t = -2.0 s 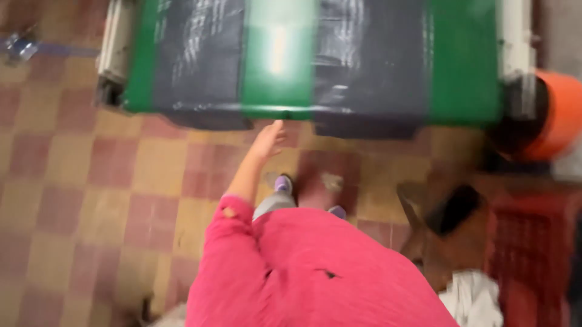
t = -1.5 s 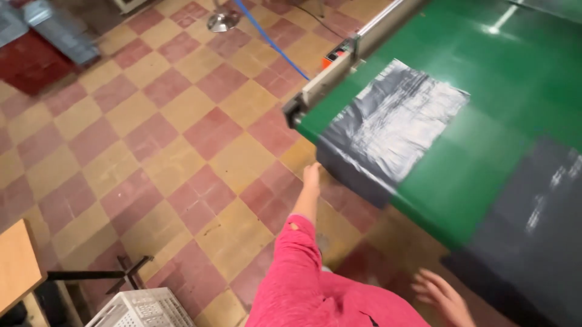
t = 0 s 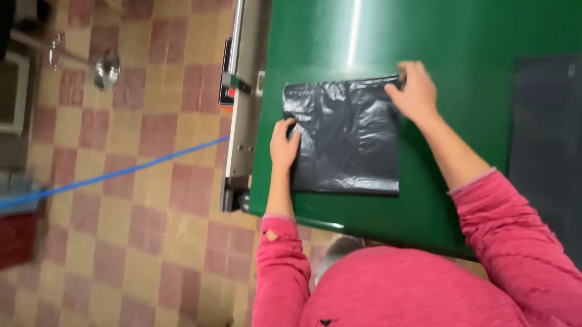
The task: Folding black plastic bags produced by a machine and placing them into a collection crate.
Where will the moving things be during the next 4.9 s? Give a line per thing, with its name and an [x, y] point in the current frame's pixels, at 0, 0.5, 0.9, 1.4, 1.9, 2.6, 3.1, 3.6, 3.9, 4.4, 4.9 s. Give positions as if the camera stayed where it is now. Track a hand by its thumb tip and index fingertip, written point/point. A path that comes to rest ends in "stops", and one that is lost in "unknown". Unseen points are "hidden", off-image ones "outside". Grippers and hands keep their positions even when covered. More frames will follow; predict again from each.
black plastic bag: [344, 136] [349, 127] [343, 146] [383, 132] [373, 130] [426, 176] [382, 190] [329, 178] stops
black plastic bag: [548, 145] [548, 145] [548, 145] [548, 145] [548, 145] [548, 145] [548, 145] [548, 145] [529, 194] [516, 123] [505, 140]
left hand: [297, 131]/[292, 121] [329, 115]/[318, 98] [301, 90]/[342, 108] [336, 134]/[325, 107] [335, 159]/[343, 150] [429, 142]/[435, 157] [418, 205]/[421, 188] [448, 284]/[474, 294] [451, 297]/[465, 292] [483, 86]/[470, 82] [514, 129]/[512, 123]
right hand: [386, 86]/[392, 74] [401, 83]/[408, 66] [395, 137]/[398, 136] [433, 158]/[431, 154] [419, 156]/[418, 150] [455, 191]/[458, 185] unknown

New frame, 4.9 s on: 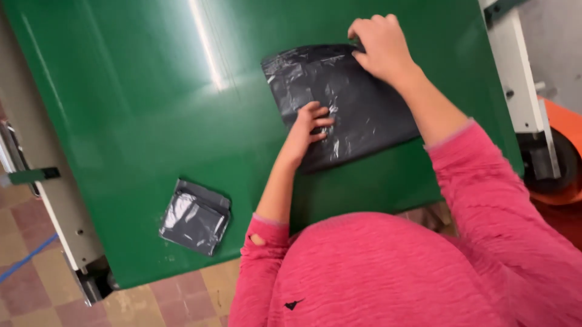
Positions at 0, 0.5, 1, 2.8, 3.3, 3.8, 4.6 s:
black plastic bag: [195, 217] [195, 217] [195, 217] [145, 290] [102, 248] [85, 170] [106, 168]
black plastic bag: [341, 104] [365, 116] [374, 135] hidden hidden [347, 126] [335, 154]
left hand: [305, 108]/[310, 100] [323, 158]/[299, 130] [361, 157]/[356, 161] [146, 287]/[128, 280] [87, 252]/[67, 241] [63, 163]/[54, 144] [81, 154]/[76, 144]
right hand: [360, 63]/[359, 49] [409, 151]/[406, 145] [365, 185]/[362, 171] unknown

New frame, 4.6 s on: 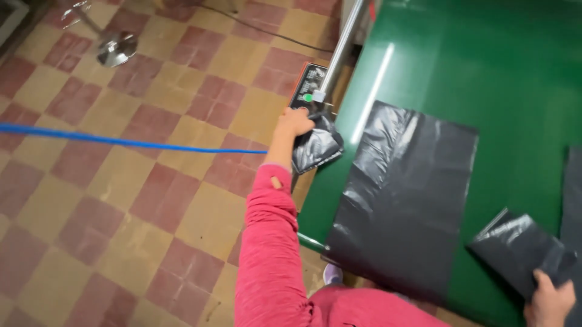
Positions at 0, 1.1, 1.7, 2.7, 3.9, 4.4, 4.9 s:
black plastic bag: [317, 144] [391, 213] [421, 219] [416, 227] [435, 218] [430, 215] [430, 215]
black plastic bag: [523, 254] hidden outside outside outside [562, 235] [545, 226]
left hand: [309, 122]/[303, 113] [372, 211]/[367, 201] [401, 219]/[390, 200] [382, 242]/[394, 236] [418, 205]/[410, 200] [508, 220]/[497, 202] [519, 211]/[513, 201]

